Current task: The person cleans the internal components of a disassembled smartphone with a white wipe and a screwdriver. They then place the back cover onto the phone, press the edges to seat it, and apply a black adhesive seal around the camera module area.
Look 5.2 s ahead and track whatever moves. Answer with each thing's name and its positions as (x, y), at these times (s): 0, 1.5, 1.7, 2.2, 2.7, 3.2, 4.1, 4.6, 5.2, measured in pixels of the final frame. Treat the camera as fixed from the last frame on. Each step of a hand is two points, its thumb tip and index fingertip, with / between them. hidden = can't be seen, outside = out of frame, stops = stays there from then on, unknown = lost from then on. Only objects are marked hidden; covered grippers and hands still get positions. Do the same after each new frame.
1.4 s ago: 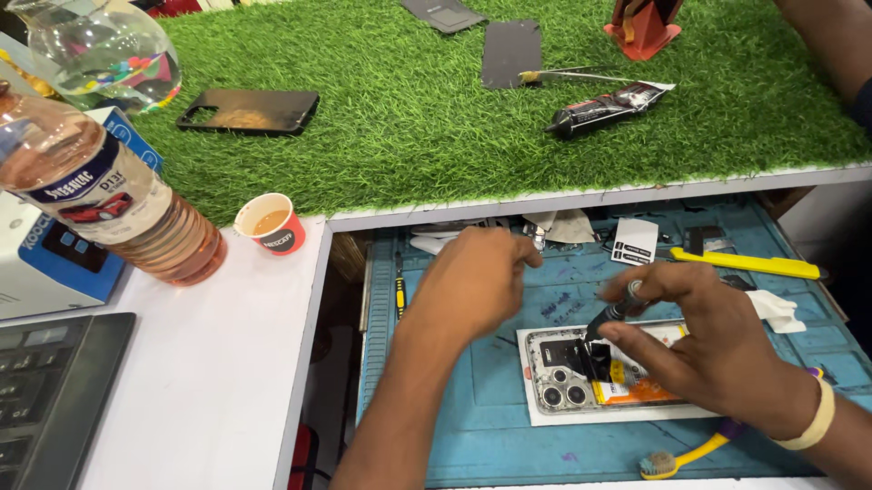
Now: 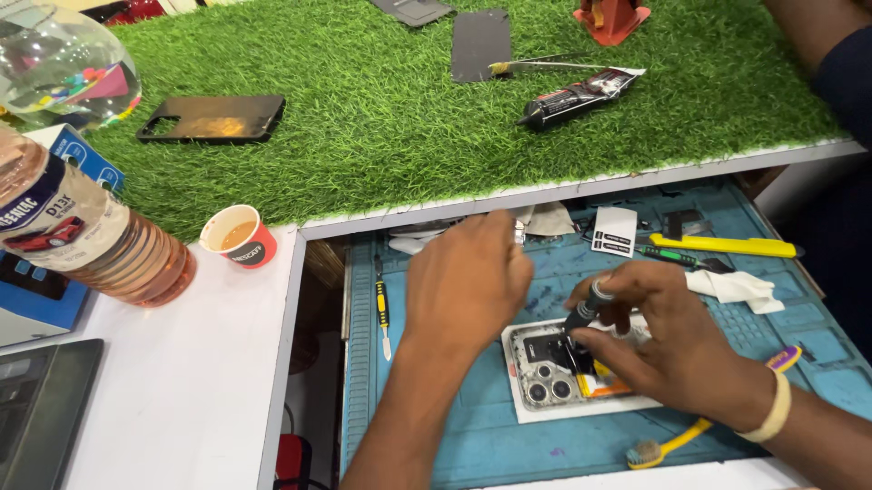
dark grey precision screwdriver: (585, 309) (576, 282) (570, 280) (611, 255) (608, 256) (583, 275) (568, 279) (568, 269) (553, 274)
left hand: (512, 254)/(500, 243) (521, 281)/(520, 273) (521, 281)/(520, 278) (541, 294)/(538, 284) (541, 295)/(539, 288) (511, 315)/(541, 304) (505, 299)/(523, 281) (508, 289)/(522, 280) (506, 292)/(522, 275)
right hand: (582, 338)/(605, 284) (569, 309)/(591, 253) (577, 305)/(588, 251) (613, 280)/(671, 226) (600, 283)/(661, 225) (581, 300)/(613, 251) (576, 303)/(594, 257) (567, 294)/(595, 248) (564, 296)/(577, 248)

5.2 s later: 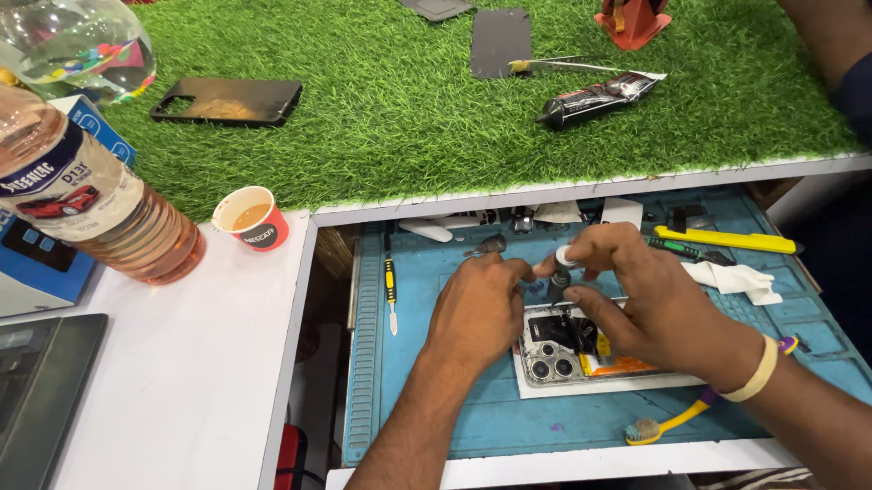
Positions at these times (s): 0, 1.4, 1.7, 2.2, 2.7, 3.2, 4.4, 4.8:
dark grey precision screwdriver: (560, 276) (561, 272) (627, 229) (672, 227) (653, 245) (617, 248) (554, 274) (542, 285)
left hand: (510, 293)/(526, 277) (508, 300)/(528, 278) (512, 290)/(526, 278) (542, 257)/(544, 262) (538, 256)/(523, 261) (546, 294)/(524, 289) (498, 312)/(515, 311) (499, 315)/(513, 314)
right hand: (569, 299)/(585, 251) (566, 296)/(585, 246) (629, 243)/(674, 190) (671, 239)/(728, 194) (649, 262)/(701, 214) (619, 272)/(696, 220) (553, 292)/(590, 248) (541, 309)/(572, 266)

